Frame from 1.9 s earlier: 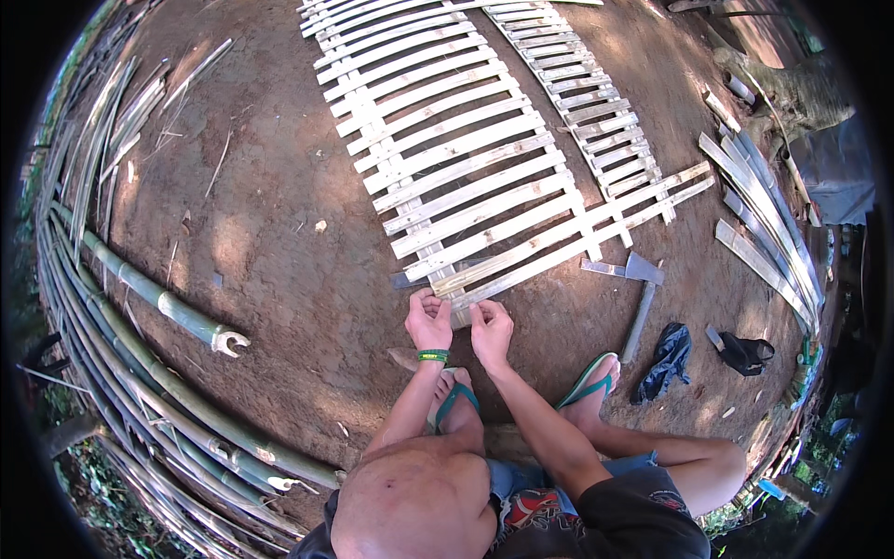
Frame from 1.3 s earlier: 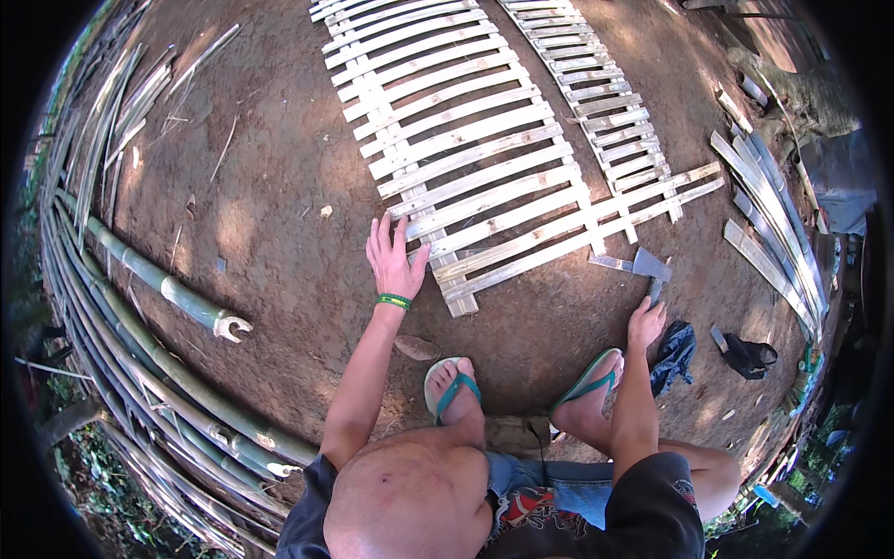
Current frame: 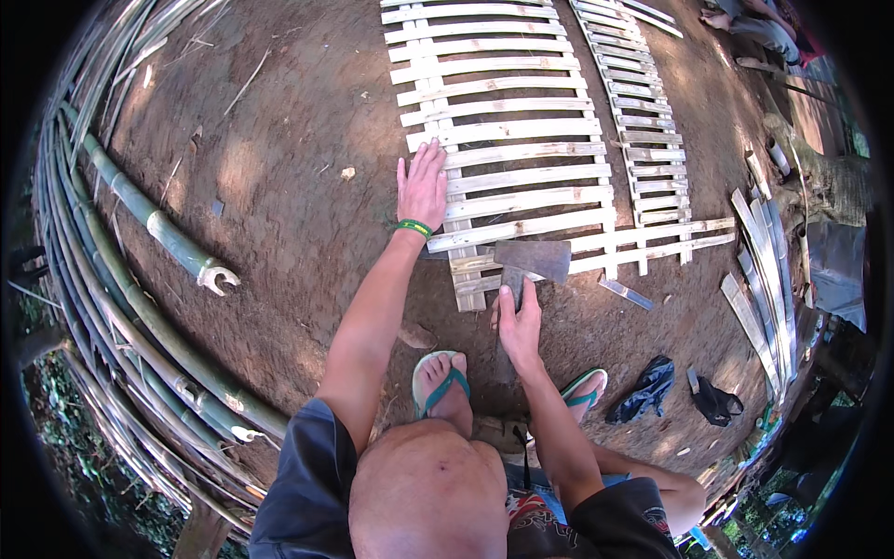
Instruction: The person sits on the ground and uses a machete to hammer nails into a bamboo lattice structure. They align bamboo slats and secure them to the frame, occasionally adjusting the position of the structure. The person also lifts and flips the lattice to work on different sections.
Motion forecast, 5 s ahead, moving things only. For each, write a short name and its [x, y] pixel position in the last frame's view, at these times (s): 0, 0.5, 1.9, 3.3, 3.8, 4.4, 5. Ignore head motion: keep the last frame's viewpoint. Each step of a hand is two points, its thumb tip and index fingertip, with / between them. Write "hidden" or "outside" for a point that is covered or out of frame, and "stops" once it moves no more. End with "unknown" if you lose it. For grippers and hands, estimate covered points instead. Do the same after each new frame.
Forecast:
hatchet with steel head: [522, 273] [504, 276] [459, 297] [482, 327] [451, 346] [459, 333] [478, 319]
right hand: [501, 290]/[510, 276] [496, 294]/[508, 278] [477, 322]/[478, 284] [484, 345]/[497, 324] [475, 345]/[486, 318] [479, 338]/[493, 321] [473, 339]/[488, 325]

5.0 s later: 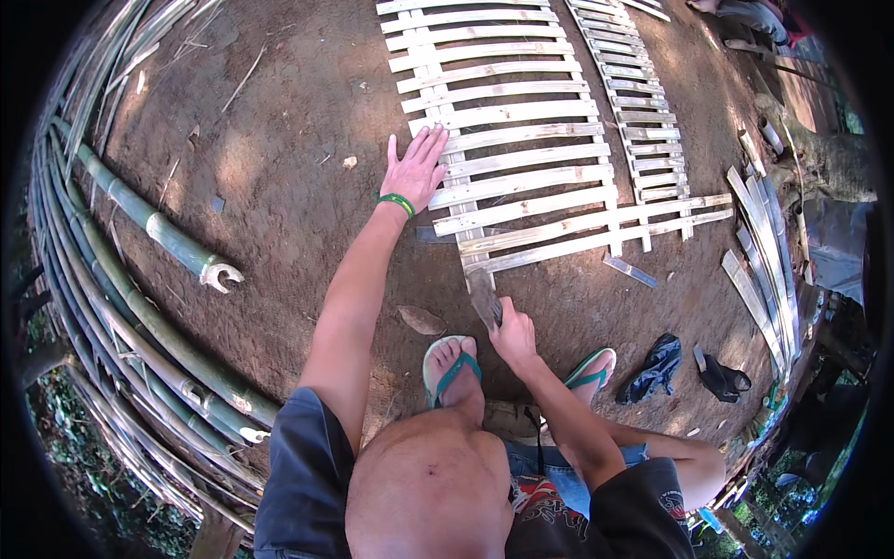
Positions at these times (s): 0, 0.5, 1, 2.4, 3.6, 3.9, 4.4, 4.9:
hatchet with steel head: [486, 300] [479, 324] [576, 284] [573, 284] [490, 262] [608, 286] [624, 298] [620, 307]
bamboo slat lattice: [534, 115] [534, 115] [534, 115] [534, 115] [534, 115] [534, 115] [534, 115] [574, 70]
right hand: [481, 322]/[495, 307] [497, 325]/[506, 306] [563, 304]/[580, 304] [566, 300]/[594, 294] [498, 279]/[515, 265] [593, 291]/[604, 300] [597, 282]/[621, 287] [505, 233]/[505, 238]

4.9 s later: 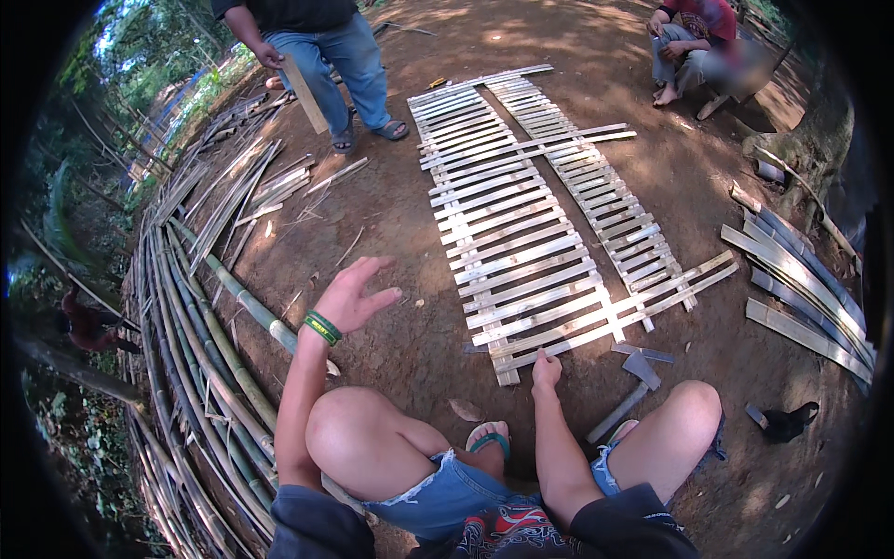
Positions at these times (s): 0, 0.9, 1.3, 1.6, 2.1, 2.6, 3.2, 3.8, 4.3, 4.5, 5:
hatchet with steel head: [637, 383] [637, 383] [637, 383] [637, 383] [637, 383] [637, 383] [637, 383] [657, 370] [510, 363] [492, 378] [498, 347]
bamboo slat lattice: [538, 210] [552, 209] [528, 209] [510, 209] [513, 208] [513, 208] [524, 210] [498, 225] stops
short flat wooden plank: [304, 94] [304, 94] [458, 303] [467, 310] hidden hidden hidden hidden hidden hidden hidden
left hand: [400, 294]/[394, 258] [359, 281]/[360, 270] [468, 331]/[446, 321] [487, 333]/[482, 320] [473, 329]/[472, 322] [487, 332]/[486, 332] [484, 338]/[475, 330] [486, 338]/[475, 312] stops
right hand: [542, 347]/[547, 355] [550, 340]/[544, 344] [560, 345]/[552, 348] [562, 344]/[553, 348] [557, 348]/[549, 354] [556, 350]/[550, 357] [565, 352]/[567, 364] [643, 386]/[656, 390] [534, 378]/[534, 352] [521, 385]/[512, 361] [517, 364]/[514, 341]

